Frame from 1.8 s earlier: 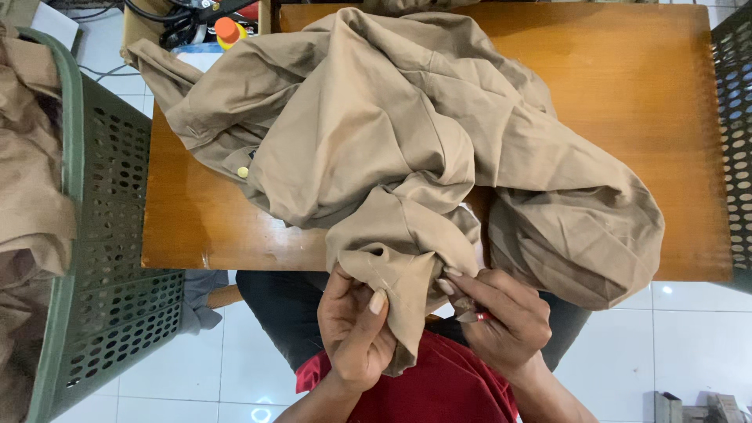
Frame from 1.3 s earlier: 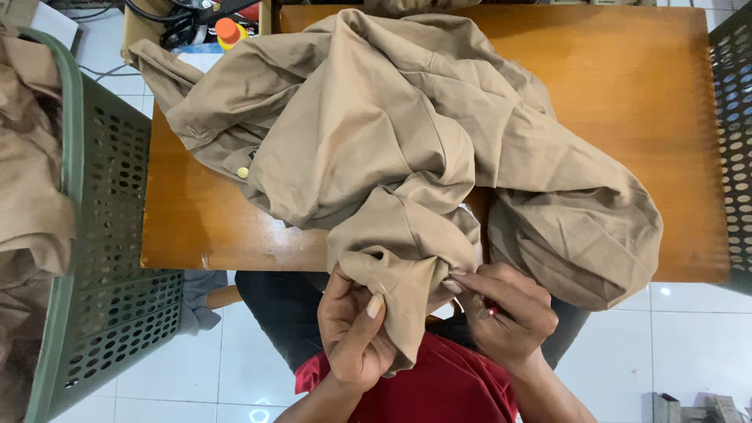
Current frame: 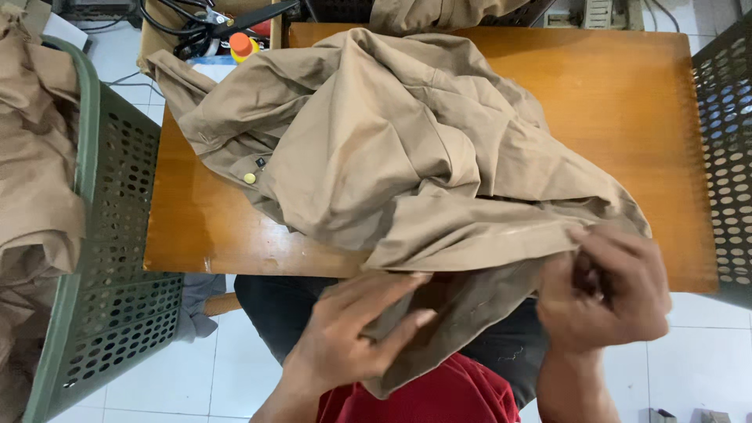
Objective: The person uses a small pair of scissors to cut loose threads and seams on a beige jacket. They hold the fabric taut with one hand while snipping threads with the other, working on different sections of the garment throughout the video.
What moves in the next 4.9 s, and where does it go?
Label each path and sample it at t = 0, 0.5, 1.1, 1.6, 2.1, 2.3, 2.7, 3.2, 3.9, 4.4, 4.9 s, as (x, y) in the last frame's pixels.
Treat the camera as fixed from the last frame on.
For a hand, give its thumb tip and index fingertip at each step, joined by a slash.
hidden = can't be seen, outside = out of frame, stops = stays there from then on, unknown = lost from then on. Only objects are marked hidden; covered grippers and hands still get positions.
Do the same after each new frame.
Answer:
beige garment with brass button: (399, 176) (387, 179) (395, 157) (403, 164) (403, 170) (400, 170) (396, 175) (396, 173) (399, 174) stops
small red thread snips: (590, 280) (628, 218) (483, 365) (536, 323) (524, 320) (553, 312) (589, 216) (673, 255) (677, 265) (656, 233) (625, 202)
left hand: (428, 313)/(421, 282) (346, 281)/(354, 266) (426, 195)/(432, 182) (451, 238)/(436, 187) (463, 313)/(457, 271) (432, 297)/(430, 283) (401, 309)/(399, 301) (309, 284)/(297, 294) (301, 275)/(292, 285) (313, 283)/(300, 277) (270, 220)/(278, 251)
right hand: (582, 242)/(577, 230) (606, 188)/(608, 179) (419, 344)/(460, 310) (484, 300)/(492, 292) (472, 302)/(477, 292) (499, 280)/(510, 270) (552, 222)/(559, 178) (649, 212)/(645, 217) (634, 213)/(646, 226) (623, 248)/(653, 243) (573, 200)/(585, 199)

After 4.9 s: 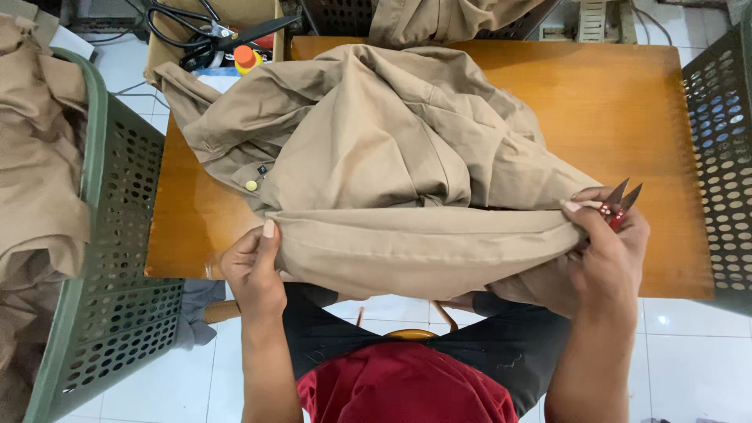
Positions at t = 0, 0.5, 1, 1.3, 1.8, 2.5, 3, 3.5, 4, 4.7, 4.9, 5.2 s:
small red thread snips: (616, 207) (623, 197) (611, 236) (610, 240) (587, 263) (627, 235) (663, 241) (600, 260) (629, 248) (582, 244) (567, 243) (549, 242)
left hand: (270, 225)/(278, 256) (273, 227)/(270, 261) (305, 254)/(302, 271) (332, 295)/(323, 310) (294, 251)/(305, 241) (351, 303)/(337, 323) (358, 300)/(336, 243) (350, 289)/(333, 229) (343, 293)/(298, 226) (300, 265)/(295, 247) (305, 259)/(298, 248) (388, 293)/(369, 257)
right hand: (566, 206)/(577, 205) (582, 180)/(587, 184) (560, 226)/(564, 228) (560, 226)/(567, 231) (541, 259)/(546, 251) (581, 232)/(583, 217) (607, 244)/(622, 233) (569, 241)/(582, 238) (599, 247)/(609, 265) (580, 251)/(583, 285) (572, 249)/(553, 243) (525, 251)/(524, 264)

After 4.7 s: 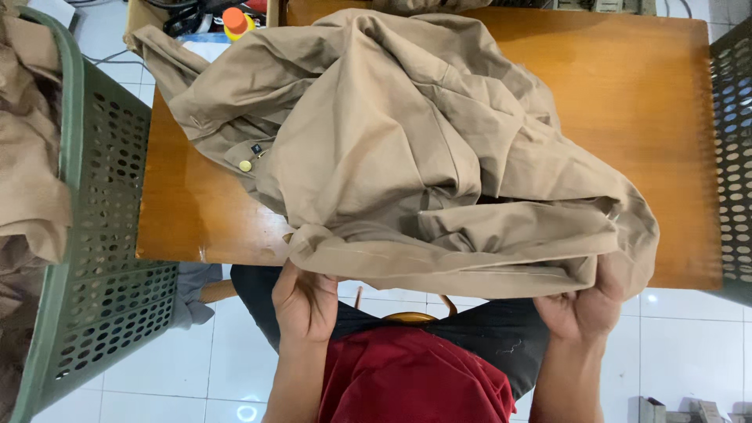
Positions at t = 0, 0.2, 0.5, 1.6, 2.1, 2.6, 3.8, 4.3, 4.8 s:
small red thread snips: (598, 237) (581, 236) (562, 234) (517, 269) (520, 265) (534, 285) (592, 249) (640, 256) (619, 264)
left hand: (297, 252)/(292, 233) (303, 246)/(295, 234) (391, 288)/(372, 250) (462, 259)/(438, 270) (445, 228)/(405, 235) (458, 215)/(431, 185) (401, 339)/(387, 300) (338, 272)/(326, 280) (336, 263)/(341, 285)
right hand: (594, 242)/(593, 278) (585, 241)/(565, 234) (537, 242)/(534, 257) (498, 272)/(492, 279) (484, 275)/(487, 275) (489, 292)/(507, 295) (554, 227)/(572, 200) (606, 232)/(613, 217) (588, 238)/(592, 222)

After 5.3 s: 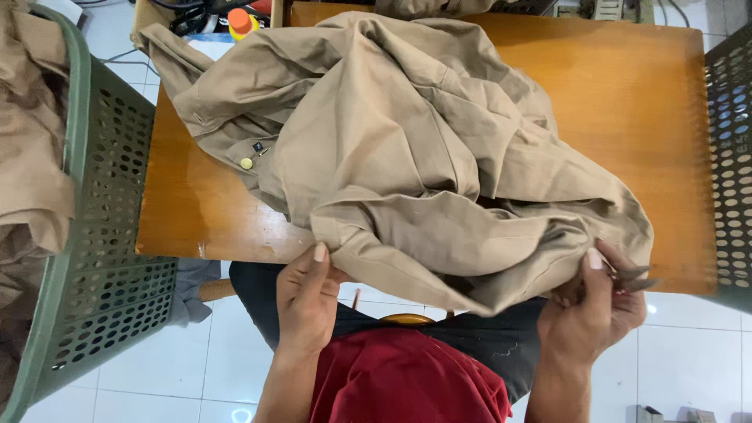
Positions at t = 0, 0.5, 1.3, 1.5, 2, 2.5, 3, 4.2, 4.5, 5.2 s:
beige garment with brass button: (399, 160) (398, 157) (404, 160) (403, 159) (400, 161) (402, 165) (422, 186) (434, 166) (437, 155) (439, 164)
small red thread snips: (626, 278) (635, 285) (476, 311) (468, 310) (528, 331) hidden hidden (741, 224) (697, 224) outside
left hand: (320, 249)/(350, 246) (318, 254)/(327, 254) (368, 277)/(371, 276) (380, 298)/(387, 309) (494, 337)/(479, 342) (422, 292)/(410, 269) (329, 199)/(328, 189) (393, 158)/(380, 130) (462, 221)/(439, 171) (369, 196)/(340, 166)
right hand: (595, 258)/(595, 248) (604, 264)/(611, 255) (434, 303)/(447, 282) (421, 307)/(443, 260) (484, 327)/(495, 311) (589, 325)/(591, 325) (719, 282)/(729, 273) (701, 190)/(703, 199) (666, 207)/(661, 220) outside

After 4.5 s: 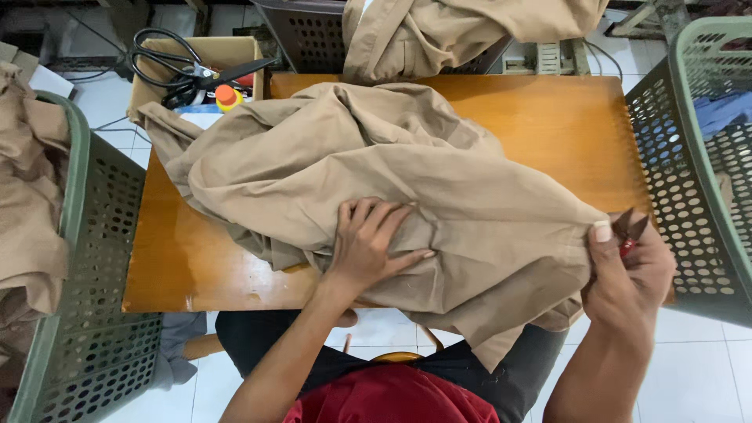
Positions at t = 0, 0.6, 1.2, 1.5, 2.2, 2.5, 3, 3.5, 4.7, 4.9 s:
beige garment with brass button: (405, 194) (408, 202) (410, 201) (417, 205) (398, 201) (395, 203) (392, 205) stops
small red thread snips: (627, 235) (727, 258) (696, 246) (677, 238) (648, 227) (595, 251) (482, 303) (480, 305) (457, 309) (464, 309)
left hand: (433, 251)/(408, 208) (349, 235)/(320, 211) (285, 171)/(274, 167) (285, 168)/(274, 172) (402, 252)/(398, 254) (399, 247)/(398, 259) (395, 282)/(399, 288) (404, 289)/(407, 295) (404, 290)/(411, 287) (403, 290)/(410, 287)
right hand: (601, 223)/(600, 234) (714, 222)/(703, 220) (732, 165)/(711, 182) (715, 185)/(722, 171) (618, 201)/(627, 201) (454, 265)/(453, 239) (435, 282)/(438, 274) (434, 281)/(433, 275) (472, 284)/(444, 269) (484, 294)/(447, 267)

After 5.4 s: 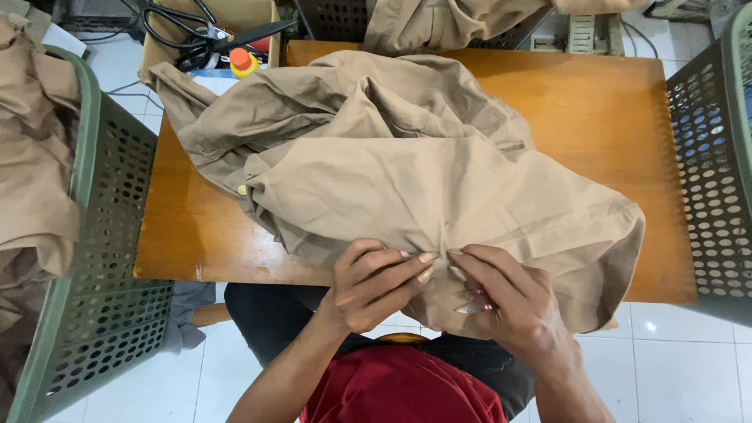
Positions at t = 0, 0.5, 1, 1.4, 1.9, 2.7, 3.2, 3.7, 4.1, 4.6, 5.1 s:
small red thread snips: (478, 303) (477, 301) (483, 299) (510, 278) (470, 267) (463, 264) (464, 264) (465, 267) (486, 263) (499, 327) (471, 343)
left hand: (418, 276)/(426, 273) (421, 274)/(426, 275) (417, 282)/(427, 274) (422, 276)/(426, 273) (423, 270)/(430, 272) (421, 271)/(427, 271) (421, 269)/(430, 269) (417, 271)/(428, 271) (425, 271)/(433, 271) (407, 272)/(420, 268) (413, 259)/(415, 265)
right hand: (479, 274)/(460, 254) (494, 287)/(461, 256) (464, 288)/(468, 253) (467, 289)/(479, 245) (476, 269)/(464, 250) (470, 266)/(462, 253) (471, 263)/(462, 254) (471, 267)/(463, 254) (441, 261)/(444, 253) (449, 329)/(455, 332) (434, 363)/(454, 354)

